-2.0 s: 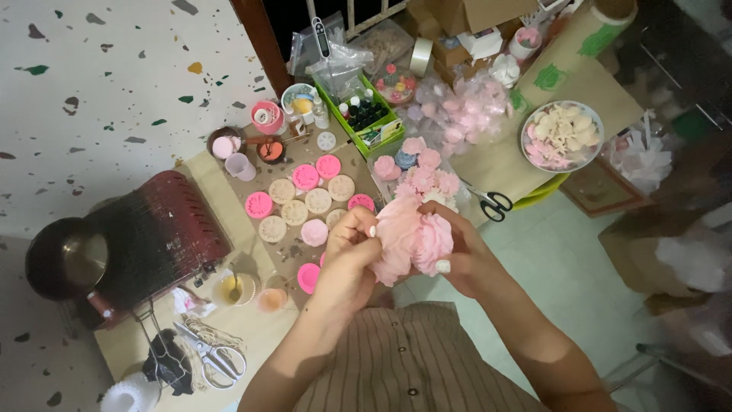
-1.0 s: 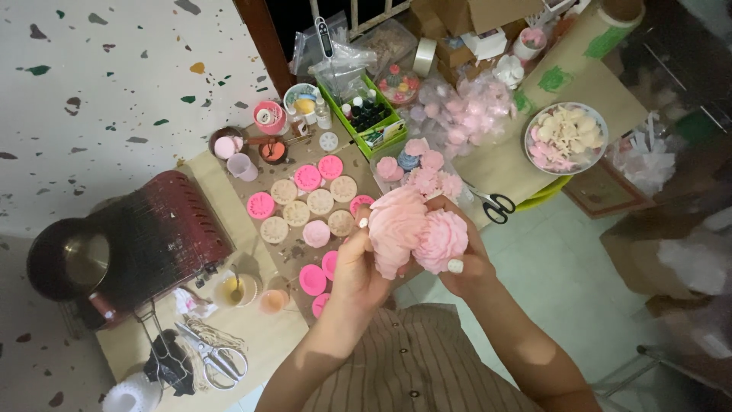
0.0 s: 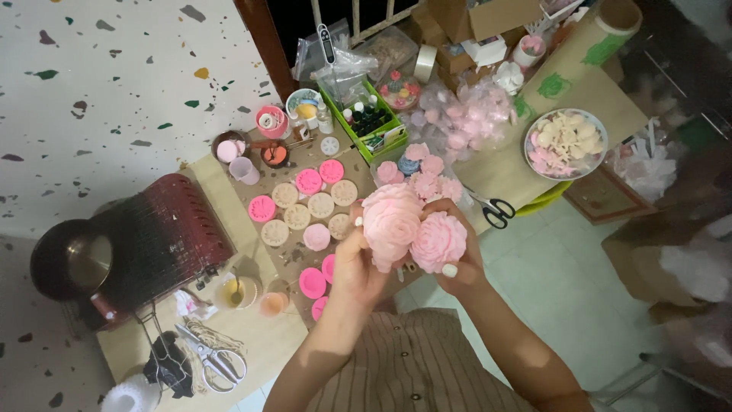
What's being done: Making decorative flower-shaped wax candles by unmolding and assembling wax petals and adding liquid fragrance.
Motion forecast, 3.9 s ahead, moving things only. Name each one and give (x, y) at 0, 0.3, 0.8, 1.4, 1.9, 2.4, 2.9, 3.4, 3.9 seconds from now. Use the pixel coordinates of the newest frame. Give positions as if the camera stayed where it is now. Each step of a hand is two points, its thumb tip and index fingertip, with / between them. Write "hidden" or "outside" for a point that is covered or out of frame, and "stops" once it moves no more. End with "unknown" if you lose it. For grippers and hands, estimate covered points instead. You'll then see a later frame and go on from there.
pale pink silicone flower mold: (391, 222) (387, 215) (383, 213) (376, 211) (334, 209) (331, 250) (339, 283) (289, 289) (231, 367)
pink wax flower: (439, 241) (433, 237) (427, 235) (415, 234) (438, 198) (438, 170) (405, 165) (394, 161) (381, 170)
left hand: (374, 233)/(380, 203) (369, 229)/(358, 223) (363, 224)/(356, 215) (358, 221)/(350, 212) (320, 218)/(306, 216) (314, 256)/(306, 259) (322, 290)/(317, 289) (275, 302)/(271, 305) (233, 377)/(226, 381)
right hand: (446, 268)/(427, 214) (431, 261)/(427, 208) (414, 250)/(426, 209) (404, 254)/(419, 211) (462, 200)/(418, 190) (452, 170)/(437, 168) (403, 169)/(408, 157) (398, 165)/(401, 154) (315, 273)/(311, 268)

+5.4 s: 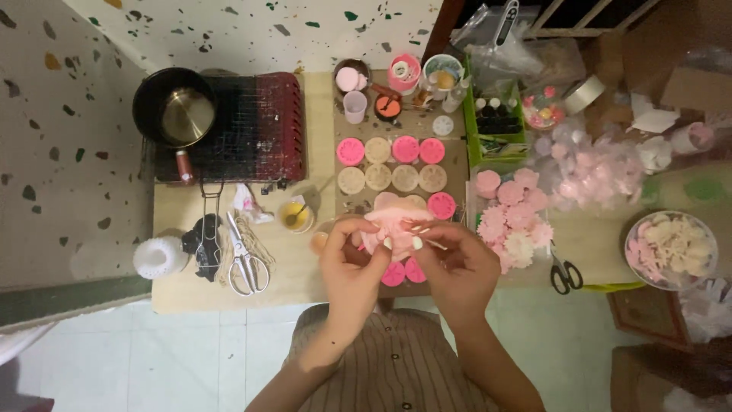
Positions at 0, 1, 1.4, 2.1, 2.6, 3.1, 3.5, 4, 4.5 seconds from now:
pale pink silicone flower mold: (396, 229) (417, 239) (422, 240) (424, 238) (414, 233) (412, 234) (415, 237) (409, 230) (406, 228)
thin wooden stick: (426, 225) (449, 250) (452, 245) (446, 250) hidden hidden hidden hidden hidden
left hand: (385, 246)/(373, 232) (402, 258)/(394, 242) (405, 256)/(398, 240) (412, 259)/(406, 240) (407, 251)/(383, 219) (408, 251)/(393, 216) (412, 255)/(397, 217) (402, 247)/(382, 215) (384, 230)/(383, 212)
right hand: (420, 244)/(425, 233) (432, 246)/(432, 237) (439, 246)/(440, 235) (431, 247)/(433, 240) (420, 247)/(424, 242) (421, 245)/(424, 240) (421, 246)/(425, 241) (414, 247)/(420, 243) (439, 237)/(441, 213)

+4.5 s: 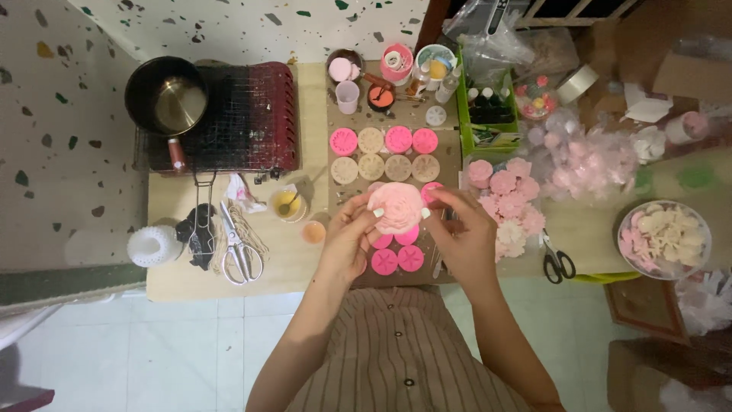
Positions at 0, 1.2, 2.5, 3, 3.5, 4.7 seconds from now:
pale pink silicone flower mold: (396, 207) (335, 195) (315, 192) stops
small metal spoon: (295, 197) (295, 197) (281, 199) (278, 199) (300, 201) (323, 227)
cup of yellow wax: (288, 204) (288, 204) (274, 201) (271, 206) (263, 201) (263, 201)
left hand: (375, 212)/(375, 195) (224, 221)/(230, 212) (284, 221)/(264, 195) (284, 225)/(251, 198) (298, 258)/(284, 233) (311, 240)/(298, 225)
right hand: (428, 215)/(429, 191) (337, 208)/(338, 181) (275, 197)/(271, 192) (279, 203)/(271, 196) (324, 228)/(311, 215) (322, 218)/(324, 219)

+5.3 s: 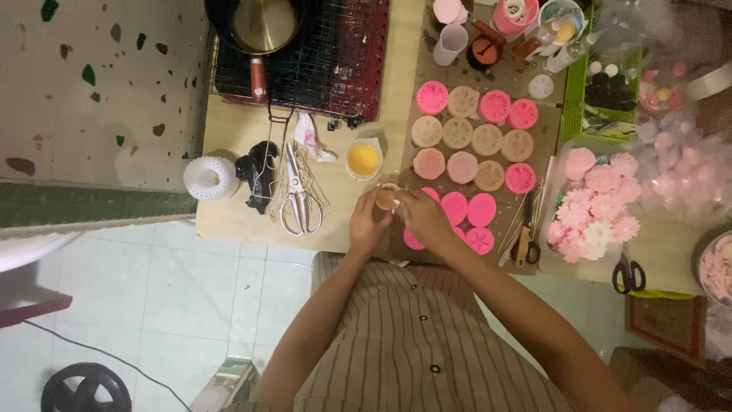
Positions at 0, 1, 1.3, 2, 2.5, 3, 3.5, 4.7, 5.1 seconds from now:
small metal spoon: (395, 201) (403, 186) (396, 202) (386, 202) (384, 200) (384, 199) (391, 197) (452, 182) (379, 166)
left hand: (390, 212)/(378, 186) (387, 207)/(375, 181) (387, 208)/(375, 182) (387, 212)/(377, 182) (389, 209)/(375, 182) (389, 209)/(373, 182) (394, 212)/(366, 182) (386, 215)/(374, 192) (355, 267)/(356, 254)
right hand: (402, 205)/(395, 191) (414, 181)/(411, 177) (407, 208)/(399, 195) (395, 202)/(390, 192) (391, 201)/(388, 194) (391, 200)/(386, 192) (398, 207)/(390, 197) (471, 181)/(459, 181) (406, 180)/(400, 171)

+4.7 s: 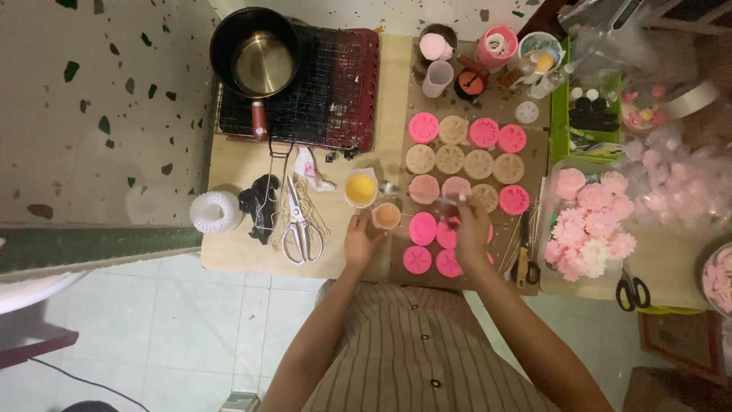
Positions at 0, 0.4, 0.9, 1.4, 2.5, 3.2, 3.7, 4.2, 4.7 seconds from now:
small metal spoon: (446, 201) (375, 188) (371, 198) (375, 200) (376, 176) stops
cup of yellow wax: (361, 188) (361, 188) (361, 188) (361, 188) (361, 188) (377, 190) (372, 186) stops
clear bottle of amber fragrance: (514, 77) (514, 77) (514, 77) (514, 77) (514, 77) (514, 77) (522, 81) (560, 62) (633, 112)
white bottle cap: hidden hidden hidden hidden hidden hidden hidden (631, 22) outside
left hand: (384, 235)/(371, 213) (355, 287)/(356, 275) (337, 307)/(336, 299) (335, 307)/(335, 301) (364, 224)/(341, 200) (389, 206)/(365, 185) (338, 272)/(345, 282) (387, 225)/(378, 216) (667, 144)/(670, 95)
right hand: (463, 199)/(451, 200) (399, 200)/(394, 191) (394, 204)/(390, 199) (403, 207)/(397, 203) (402, 179)/(403, 163) (576, 143)/(576, 134) (552, 58)/(559, 49) (626, 38)/(627, 22) outside

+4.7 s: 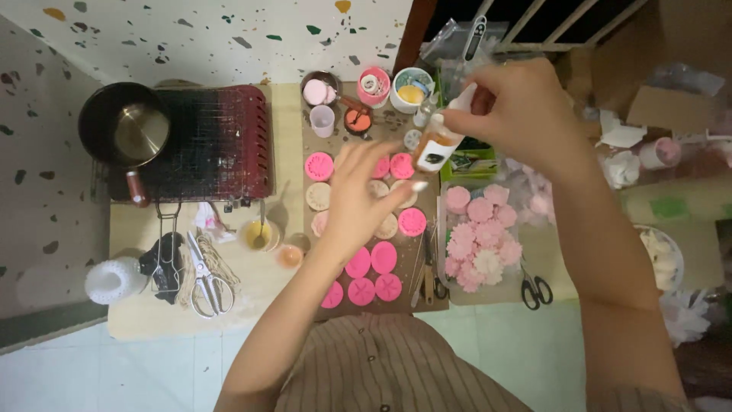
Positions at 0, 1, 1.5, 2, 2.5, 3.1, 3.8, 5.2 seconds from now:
clear bottle of amber fragrance: (438, 143) (400, 185) (406, 199) (343, 213) (130, 318) (143, 293) (173, 289) (165, 289)
white bottle cap: (463, 100) (440, 173) (436, 191) (450, 160) hidden hidden hidden hidden
left hand: (411, 186)/(396, 146) (393, 215)/(385, 179) (397, 229)/(394, 197) (340, 237)/(338, 201) (141, 323)/(121, 295) (128, 313)/(105, 300) (172, 301)/(151, 294) (158, 297)/(139, 288)
right hand: (450, 118)/(471, 101) (453, 183)/(458, 150) (454, 185)/(457, 173) (459, 160)/(459, 157) (421, 185)/(422, 185) (306, 233)/(302, 226) (434, 303)/(438, 304) (410, 219)/(442, 198)

